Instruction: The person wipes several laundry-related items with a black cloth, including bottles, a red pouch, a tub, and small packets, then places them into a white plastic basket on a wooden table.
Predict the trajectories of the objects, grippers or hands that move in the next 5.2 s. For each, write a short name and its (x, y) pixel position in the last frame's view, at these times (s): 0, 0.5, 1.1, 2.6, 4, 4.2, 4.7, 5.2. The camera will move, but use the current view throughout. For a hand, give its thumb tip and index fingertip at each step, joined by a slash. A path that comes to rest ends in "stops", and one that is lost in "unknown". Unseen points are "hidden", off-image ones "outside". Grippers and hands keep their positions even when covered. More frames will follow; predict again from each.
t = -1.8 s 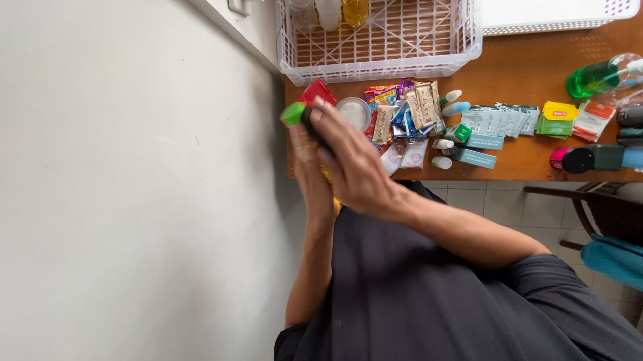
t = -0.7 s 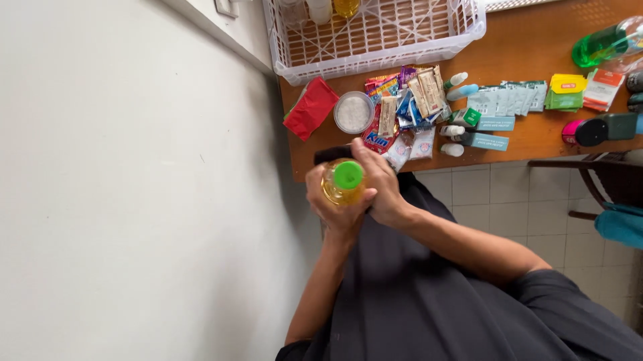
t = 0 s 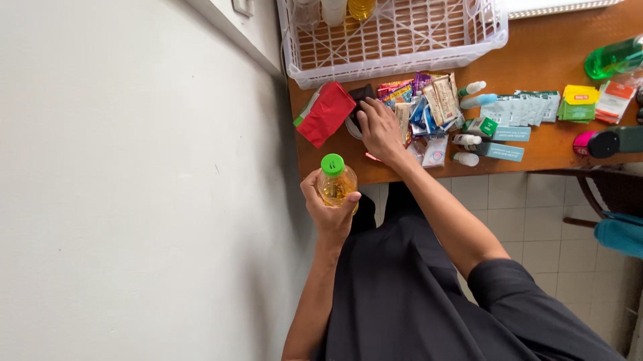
yellow bottle with green cap: (337, 183) (424, 82) outside outside stops
black cloth: (361, 102) (368, 107) (368, 107) (368, 107) hidden (376, 99) (394, 105) (444, 110)
green pump bottle: (613, 59) (613, 59) (613, 59) (613, 59) (404, 109) (358, 161) (356, 168) (387, 127)
left hand: (356, 195)/(324, 172) (453, 85)/(411, 48) outside/(418, 8) outside (464, 103)/(419, 76) (390, 164)/(351, 139) (358, 164)/(333, 145) (397, 116)/(381, 96)
right hand: (359, 113)/(362, 101) (439, 53)/(455, 19) outside outside (504, 61)/(503, 53) (389, 119)/(390, 96) (408, 108)/(412, 104) (496, 97)/(502, 85)

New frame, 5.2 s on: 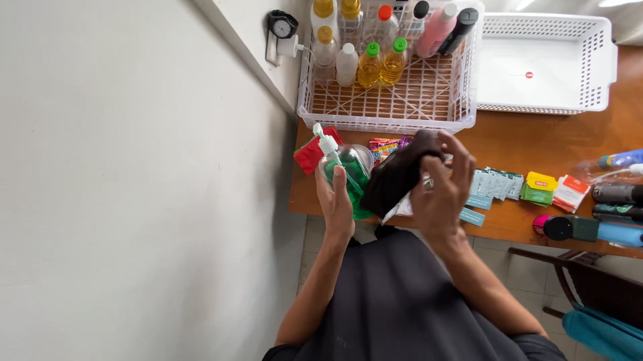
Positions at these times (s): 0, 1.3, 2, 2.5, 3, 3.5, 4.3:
black cloth: (398, 175) (364, 192) (361, 153) (353, 167) (372, 166) (386, 173) (396, 162)
green pump bottle: (348, 178) (340, 171) (353, 181) (338, 173) (362, 181) (365, 179) (372, 154)
left hand: (337, 167)/(335, 150) (336, 180)/(314, 149) (340, 171)/(341, 149) (325, 177)/(336, 153) (358, 193)/(332, 155) (363, 182)/(346, 150) (377, 157)/(370, 145)
right hand: (415, 168)/(418, 160) (369, 191)/(375, 163) (374, 186)/(371, 153) (363, 198)/(359, 170) (377, 173)/(368, 161) (395, 188)/(397, 152) (399, 168)/(404, 131)

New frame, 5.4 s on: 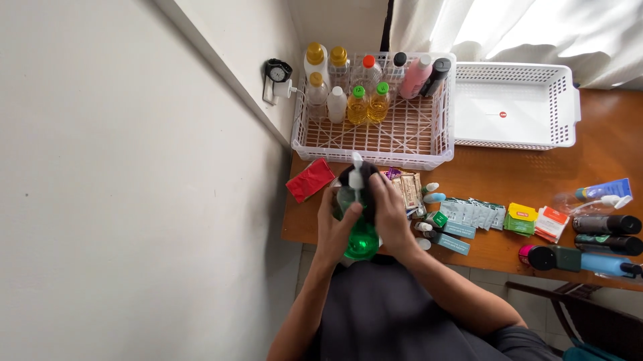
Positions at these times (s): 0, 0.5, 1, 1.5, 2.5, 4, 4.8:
black cloth: (364, 186) (360, 217) (350, 195) (357, 218) (337, 221) (345, 178) (345, 178)
green pump bottle: (357, 221) (315, 198) (345, 224) (325, 207) (323, 232) (415, 131) (404, 96)
left hand: (357, 205)/(351, 192) (314, 206)/(291, 183) (324, 196)/(351, 190) (327, 219)/(301, 192) (304, 213)/(326, 209) (391, 123)/(386, 117) (383, 113)/(390, 111)
right hand: (371, 188)/(359, 183) (362, 218)/(352, 216) (347, 198)/(353, 180) (364, 219)/(352, 210) (344, 227)/(341, 197) (411, 135)/(425, 108) (394, 101)/(416, 79)

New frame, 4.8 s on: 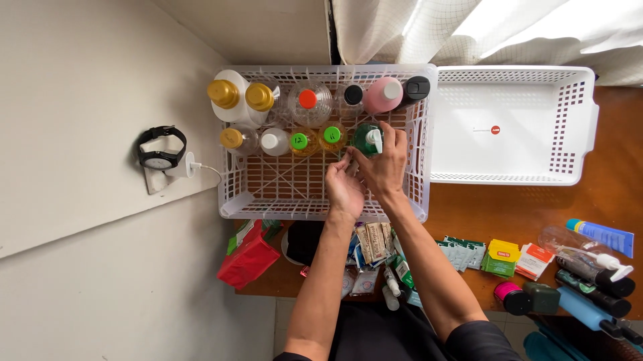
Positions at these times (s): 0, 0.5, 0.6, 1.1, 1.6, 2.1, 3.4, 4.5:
black cloth: (303, 242) (303, 242) (303, 242) (303, 242) (303, 242) (303, 242) (315, 238) (306, 351)
clear pump bottle: (573, 247) (573, 247) (573, 247) (573, 247) (573, 247) (580, 240) (252, 317) (261, 345)
left hand: (341, 162)/(353, 146) (333, 157)/(347, 146) (331, 160)/(346, 146) (367, 210)/(379, 198) (526, 278)/(527, 253) (591, 261)/(608, 229) (231, 357)/(212, 317) outside
right hand: (353, 150)/(382, 121) (348, 151)/(376, 118) (351, 157)/(378, 121) (418, 254)/(444, 241) (598, 304)/(633, 307) (632, 262)/outside (311, 255)/(309, 246) (312, 349)/(302, 332)

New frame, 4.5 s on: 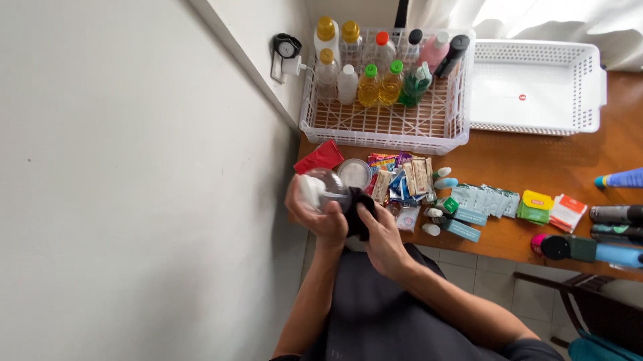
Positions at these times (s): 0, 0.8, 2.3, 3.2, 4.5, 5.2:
black cloth: (360, 213) (345, 204) (358, 197) (358, 206) (370, 176) (347, 192)
clear pump bottle: (325, 193) (334, 197) (355, 210) (344, 195) (366, 215) (332, 183)
left hand: (333, 206)/(297, 176) (310, 190)/(339, 173) (321, 171)/(364, 172) (318, 175)/(351, 170) (336, 186)/(358, 189) (310, 178)/(336, 162)
right hand: (367, 203)/(356, 198) (343, 210)/(355, 184) (341, 202)/(352, 161) (351, 206)/(369, 172) (364, 171)/(361, 165) (360, 199)/(355, 168)

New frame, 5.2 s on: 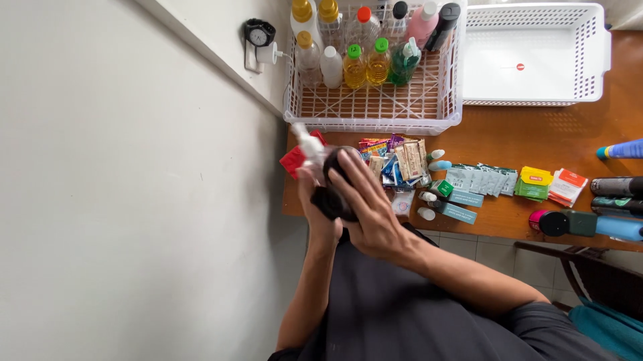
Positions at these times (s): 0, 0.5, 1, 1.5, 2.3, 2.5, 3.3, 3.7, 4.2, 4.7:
black cloth: (337, 186) (358, 190) (345, 158) (326, 185) (346, 161) (346, 164) (351, 162) stops
clear pump bottle: (323, 175) (332, 176) (347, 207) (299, 179) (285, 191) (292, 193) (450, 85) (462, 31) (448, 29) (440, 42)
left hand: (298, 174)/(325, 155) (318, 180)/(327, 159) (341, 185)/(343, 174) (291, 190)/(296, 165) (270, 192)/(270, 170) (265, 190)/(290, 169) (444, 116)/(429, 82) (451, 78)/(425, 59) (442, 79)/(421, 68) (435, 83)/(418, 77)
right hand: (348, 194)/(340, 163) (365, 193)/(356, 186) (346, 158)/(343, 156) (324, 205)/(318, 174) (341, 181)/(342, 153) (343, 173)/(350, 154) (451, 92)/(475, 63) (457, 52)/(477, 20) (444, 53)/(451, 15) (440, 61)/(446, 28)

